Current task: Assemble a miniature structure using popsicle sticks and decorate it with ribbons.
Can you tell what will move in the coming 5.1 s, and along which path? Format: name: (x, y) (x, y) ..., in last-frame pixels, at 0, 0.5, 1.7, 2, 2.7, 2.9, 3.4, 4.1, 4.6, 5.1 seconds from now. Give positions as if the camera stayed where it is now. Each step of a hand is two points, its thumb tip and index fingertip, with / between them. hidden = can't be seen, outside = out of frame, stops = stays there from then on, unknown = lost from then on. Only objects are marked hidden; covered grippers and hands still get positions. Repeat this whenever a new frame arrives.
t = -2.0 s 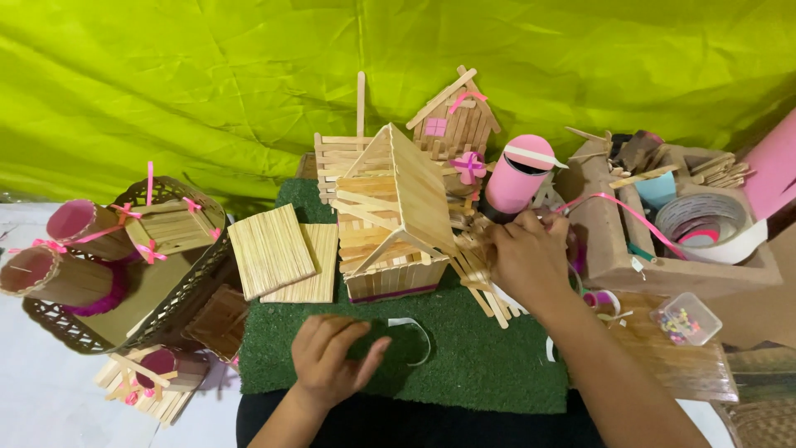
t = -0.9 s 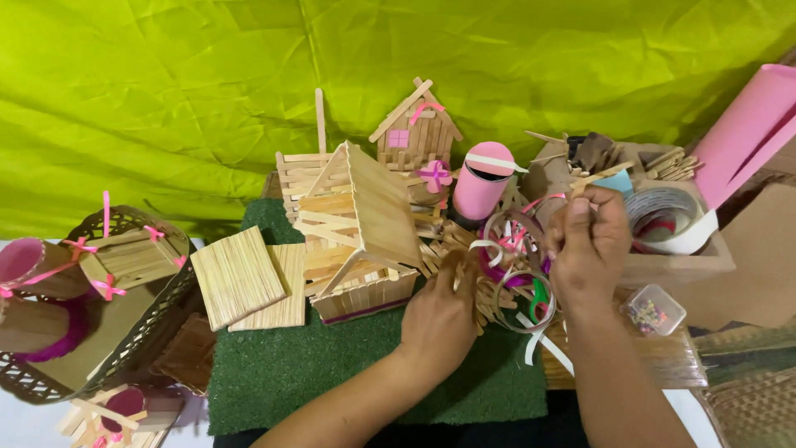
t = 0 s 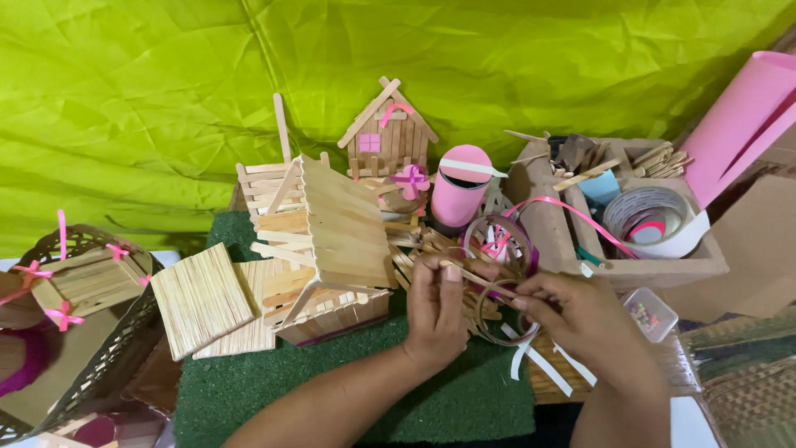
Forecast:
wooden popsicle stick: (483, 281) (462, 262) (494, 279) (490, 278) hidden hidden hidden hidden hidden hidden
coil of white double-sided tape: (507, 312) (504, 286) (510, 285) (509, 283) (508, 287) (509, 286) (519, 298) (556, 306) (522, 325) (524, 314)
left hand: (456, 271)/(466, 268) (461, 267)/(467, 263) (499, 289)/(503, 269) (503, 288)/(503, 267) (472, 275)/(500, 257) (507, 297)/(508, 268) (492, 282)/(495, 269) (477, 279)/(510, 261) (494, 281)/(515, 275) (495, 284)/(516, 278)
right hand: (516, 305)/(518, 303) (501, 309)/(508, 312) (524, 286)/(515, 294) (523, 285)/(512, 293) (528, 292)/(513, 295) (518, 297)/(508, 293) (504, 297)/(507, 278) (543, 306)/(546, 290) (525, 313)/(524, 297) (512, 309)/(514, 289)

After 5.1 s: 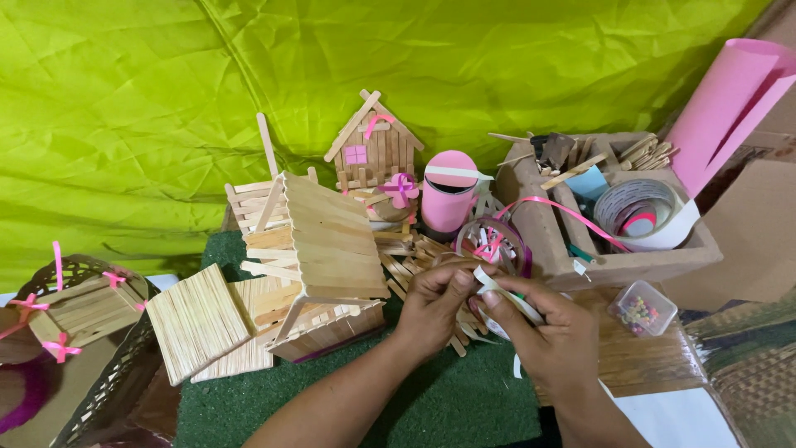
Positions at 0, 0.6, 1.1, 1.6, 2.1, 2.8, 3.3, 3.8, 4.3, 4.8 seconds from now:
wooden popsicle stick: hidden hidden hidden hidden hidden hidden hidden (482, 285) (458, 290) (462, 299)
coil of white double-sided tape: (500, 302) (500, 302) (502, 305) (503, 308) (486, 316) (496, 319) (480, 298) (486, 304) (493, 303) (495, 303)
left hand: (470, 275)/(492, 268) (470, 274)/(492, 270) (472, 277)/(493, 271) (475, 281)/(499, 275) (482, 291)/(503, 285) (489, 302)/(504, 278) (465, 286)/(470, 270) (458, 301)/(465, 289) (434, 304)/(441, 290) (426, 312)/(437, 297)
right hand: (489, 298)/(491, 279) (485, 298)/(487, 281) (483, 298)/(484, 281) (486, 302)/(487, 290) (495, 290)/(507, 324) (493, 297)/(495, 282) (486, 312)/(510, 272) (504, 303)/(510, 270) (498, 305)/(504, 275) (499, 306)/(502, 274)

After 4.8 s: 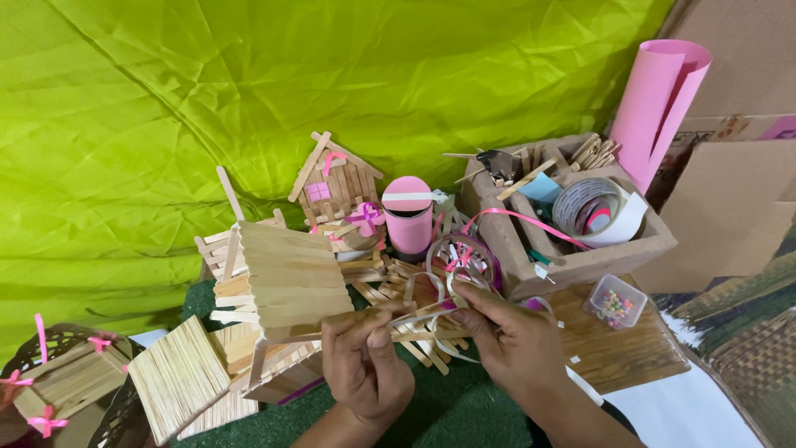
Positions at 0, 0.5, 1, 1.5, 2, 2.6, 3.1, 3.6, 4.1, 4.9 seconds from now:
wooden popsicle stick: (417, 314) (419, 315) (420, 318) (421, 311) (422, 315) (413, 331) (469, 346) (452, 331) (443, 325) (424, 297)
coil of white double-sided tape: (448, 314) (450, 313) (450, 313) (439, 314) (438, 314) (444, 287) (467, 262) (462, 258) (463, 258) (448, 260)
left hand: (376, 332)/(386, 315) (378, 330)/(386, 314) (379, 332)/(389, 315) (406, 324)/(398, 303) (415, 317)/(418, 314) (456, 316)/(450, 308) (464, 321)/(467, 314) (460, 308)/(453, 307) (449, 299)/(447, 305) (429, 282)/(430, 280)
right hand: (459, 315)/(457, 284) (456, 312)/(453, 288) (460, 310)/(453, 289) (458, 310)/(450, 300) (457, 312)/(451, 304) (458, 312)/(457, 288) (476, 297)/(488, 253) (465, 291)/(463, 273) (457, 289)/(453, 281) (512, 317)/(524, 312)

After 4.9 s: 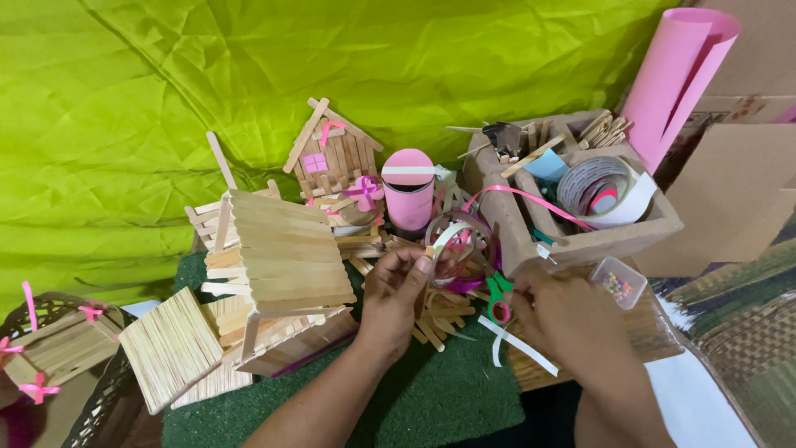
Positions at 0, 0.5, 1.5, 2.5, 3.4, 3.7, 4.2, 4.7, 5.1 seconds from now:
wooden popsicle stick: (424, 276) (422, 259) (419, 259) (429, 272) (430, 275) (430, 276) (431, 279) (430, 276) (428, 272)
coil of white double-sided tape: (450, 239) (450, 238) (434, 228) (443, 251) (440, 270) (440, 272) (436, 276) (434, 271) (440, 287)
green-handled scissors: (499, 294) (488, 287) (482, 312) (470, 310) (473, 311) (477, 310) (479, 311) (516, 315) (481, 264)
left hand: (430, 261)/(431, 259) (421, 262)/(429, 260) (417, 261)/(420, 260) (426, 275)/(428, 281) (429, 276)/(428, 286) (431, 278)/(428, 287) (431, 279)/(429, 290) (431, 276)/(427, 285) (426, 274)/(425, 280)
right hand: (512, 298)/(524, 293) (502, 299)/(505, 275) (519, 332)/(469, 334) (502, 331)/(454, 327) (505, 334)/(462, 332) (514, 334)/(471, 334) (506, 337)/(476, 335) (569, 338)/(495, 328) (486, 302)/(496, 297)

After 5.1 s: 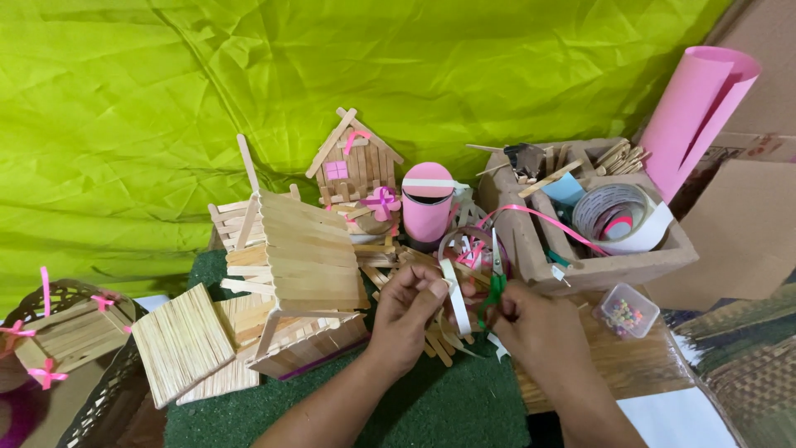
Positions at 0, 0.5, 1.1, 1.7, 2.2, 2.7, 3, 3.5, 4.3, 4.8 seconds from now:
wooden popsicle stick: (445, 284) (436, 270) (447, 291) (466, 308) (469, 311) (474, 312) (475, 312) (475, 319) (475, 327) (468, 313)
coil of white double-sided tape: (456, 299) (449, 292) (455, 342) stops
left hand: (443, 285)/(442, 291) (435, 271)/(433, 272) (442, 275)/(450, 270) (451, 290)/(459, 287) (460, 302)/(472, 306) (467, 307)/(469, 277) (459, 297)/(466, 277) (467, 308)/(476, 294) (433, 277)/(461, 280) (456, 289)/(464, 282)
right hand: (498, 318)/(508, 314) (460, 322)/(462, 302) (486, 300)/(475, 268) (461, 314)/(452, 318) (462, 319)/(454, 319) (469, 310)/(463, 287) (465, 314)/(458, 287) (469, 307)/(457, 309) (465, 312)/(460, 326) (459, 311)/(461, 333)

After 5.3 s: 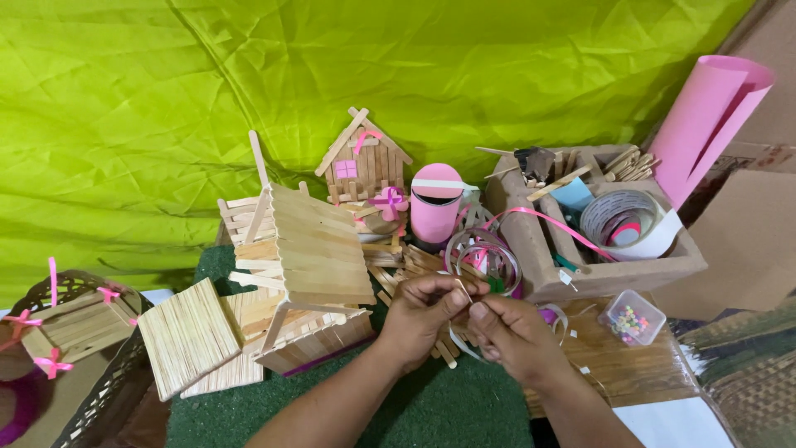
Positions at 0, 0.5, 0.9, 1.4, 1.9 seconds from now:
wooden popsicle stick: (479, 314) (474, 311) (470, 306) (461, 292) (447, 282)
left hand: (466, 296)/(472, 288) (458, 285)/(470, 287) (447, 273)/(451, 287) (461, 287)/(474, 286) (439, 265)/(450, 278)
right hand: (475, 311)/(483, 340) (471, 320)/(458, 335) (478, 304)/(450, 323) (473, 306)/(454, 321) (474, 304)/(450, 314)

